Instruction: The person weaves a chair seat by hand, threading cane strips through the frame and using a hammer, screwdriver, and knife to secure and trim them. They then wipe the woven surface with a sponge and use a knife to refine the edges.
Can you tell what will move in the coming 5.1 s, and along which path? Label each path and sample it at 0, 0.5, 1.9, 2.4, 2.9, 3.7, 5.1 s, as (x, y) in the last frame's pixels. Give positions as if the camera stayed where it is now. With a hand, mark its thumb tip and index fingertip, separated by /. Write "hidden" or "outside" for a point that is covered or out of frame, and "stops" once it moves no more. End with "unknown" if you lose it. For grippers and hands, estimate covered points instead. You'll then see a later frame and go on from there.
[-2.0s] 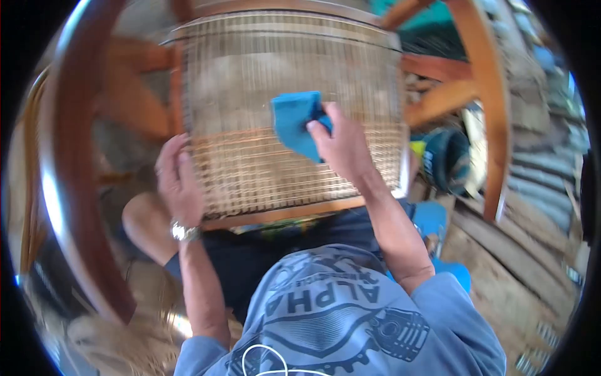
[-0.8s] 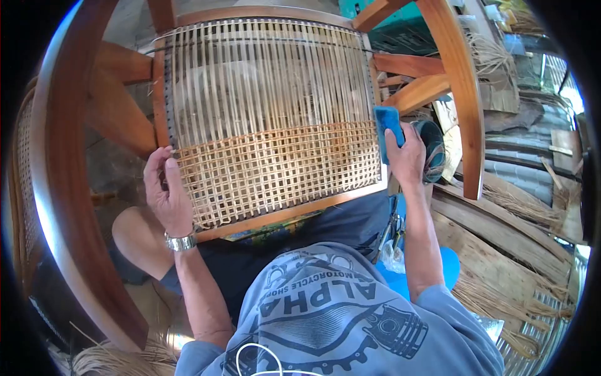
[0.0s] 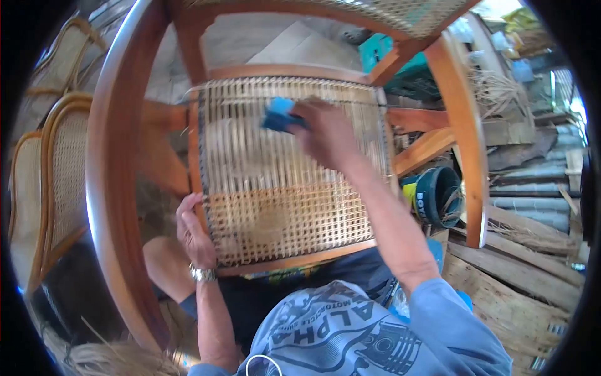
blue sponge: (281, 115) (376, 88) (232, 144) (206, 85) (226, 76) stops
yellow-handled pruning shears: hidden hidden hidden hidden hidden (422, 276) (410, 283)
left hand: (184, 212)/(198, 197) (191, 207)/(199, 196) (164, 218)/(190, 198) (183, 211)/(191, 199) (191, 211)/(183, 203) (377, 212)/(379, 185) unknown
right hand: (292, 126)/(295, 116) (379, 91)/(382, 88) (248, 155)/(245, 146) (214, 81)/(215, 78) (301, 178)/(307, 165) (396, 302)/(395, 299) (406, 291)/(411, 290)

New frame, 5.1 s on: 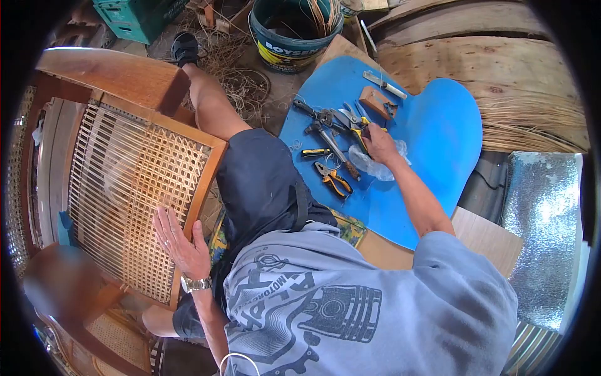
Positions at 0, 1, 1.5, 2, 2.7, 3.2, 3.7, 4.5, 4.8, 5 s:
all-metal knife: (362, 111) (374, 115) (337, 121) (353, 134) stops
yellow-handled pruning shears: (357, 128) (353, 130) (352, 148) (364, 116) (371, 115) stops
clear plastic bag: (374, 164) (374, 164) (374, 164) (374, 164) (380, 171) (397, 187) (419, 107) (407, 131) (403, 132) (403, 128)
right hand: (363, 138)/(368, 133) (379, 131)/(382, 127) (340, 135)/(344, 120) (375, 117)/(371, 104) (397, 174)/(394, 157) (406, 188)/(398, 175) (428, 110)/(427, 99) (416, 138)/(404, 125) (406, 129)/(400, 116) (407, 108)/(415, 96)

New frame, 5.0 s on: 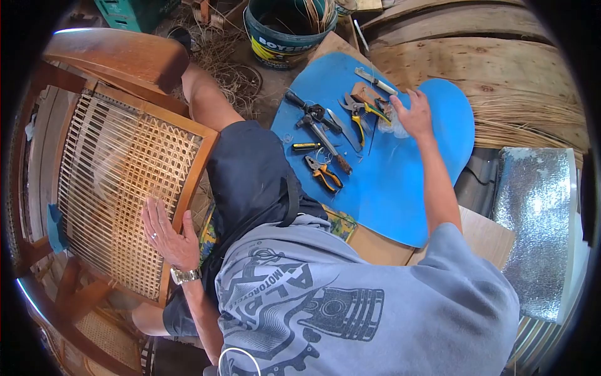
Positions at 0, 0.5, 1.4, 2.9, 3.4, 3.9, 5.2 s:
all-metal knife: (345, 131) (338, 124) (234, 138) (116, 118) (84, 113) (98, 116) (110, 119)
right hand: (399, 104)/(406, 92) (350, 135)/(352, 133) (256, 160)/(258, 156) (108, 114)/(115, 106) (84, 114)/(89, 108) (87, 111)/(91, 106) (93, 112)/(100, 103)

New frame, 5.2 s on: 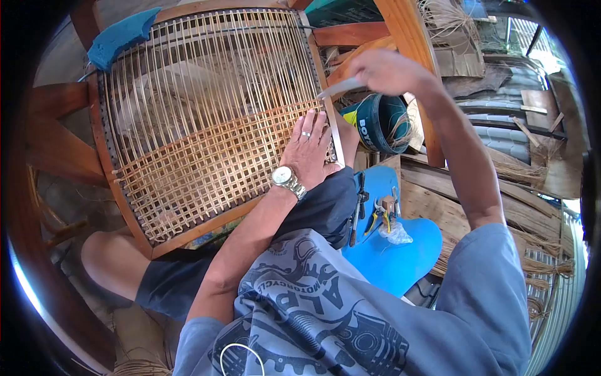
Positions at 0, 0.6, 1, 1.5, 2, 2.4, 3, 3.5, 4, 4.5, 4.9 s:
all-metal knife: (344, 86) (339, 71) (340, 84) (326, 72) (300, 95) (255, 72) (237, 83) (248, 102) (222, 86) (240, 56) (229, 109)
left hand: (341, 164)/(329, 126) (321, 180)/(310, 142) (122, 220)/(112, 209) (118, 185)/(108, 185) (120, 179)/(114, 180) (126, 174)/(118, 183) (126, 172)/(124, 189) (126, 173)/(124, 189) (124, 175)/(123, 191) stops
right hand: (356, 72)/(355, 72) (354, 62)/(349, 61) (354, 74)/(348, 73) (332, 57)/(328, 55) (316, 75)/(314, 73) (271, 52)/(269, 59) (245, 79)/(243, 76) (254, 80)/(253, 82) (215, 67)/(216, 69) (244, 62)/(245, 65) (221, 81)/(222, 81)

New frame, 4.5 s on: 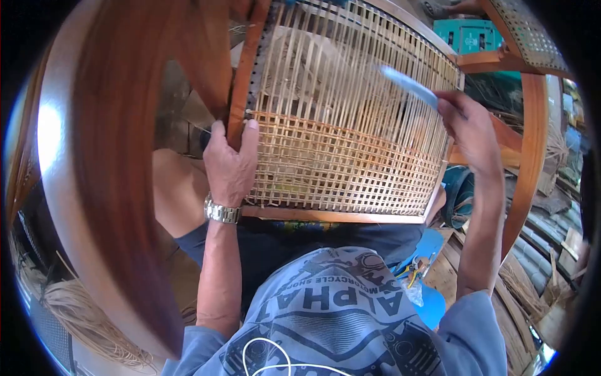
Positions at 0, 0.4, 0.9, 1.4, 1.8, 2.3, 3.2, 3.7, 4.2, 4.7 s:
all-metal knife: (416, 89) (385, 129) (352, 75) (402, 151) (386, 192) (393, 197) stops
left hand: (252, 122)/(240, 133) (251, 122)/(237, 135) (251, 124)/(237, 138) (252, 131)/(225, 119) (274, 130)/(258, 103) (429, 174)/(428, 152) (416, 189)/(423, 161) (240, 145)/(229, 125) (259, 125)/(241, 109) (252, 112)/(242, 109)
right hand: (433, 109)/(425, 107) (414, 114)/(408, 111) (390, 76)/(377, 75) (430, 174)/(425, 166) (407, 213)/(404, 210) (438, 204)/(442, 199) (445, 181)/(445, 175) (442, 179)/(442, 173) (442, 181)/(442, 178) (438, 178)/(438, 174)

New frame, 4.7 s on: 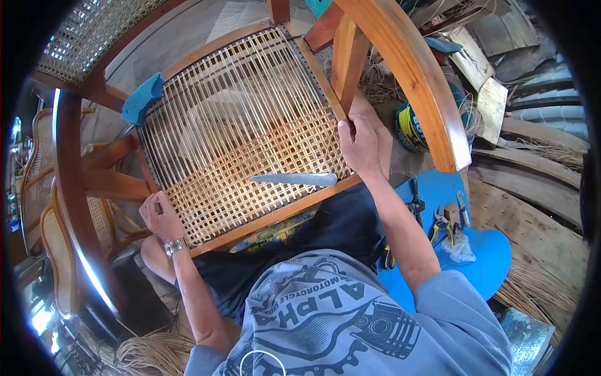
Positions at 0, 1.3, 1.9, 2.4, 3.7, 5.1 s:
small nail: hidden hidden hidden hidden (400, 221) (336, 145)
left hand: (160, 194)/(158, 195) (317, 179)/(315, 162) (296, 193)/(295, 178) (293, 196)/(290, 182) (397, 222)/(397, 221) (331, 148)/(330, 143)
right hand: (342, 124)/(346, 119) (428, 246)/(429, 242) (417, 228)/(420, 224) (413, 229)/(416, 225) (399, 223)/(403, 219) (343, 149)/(339, 148)

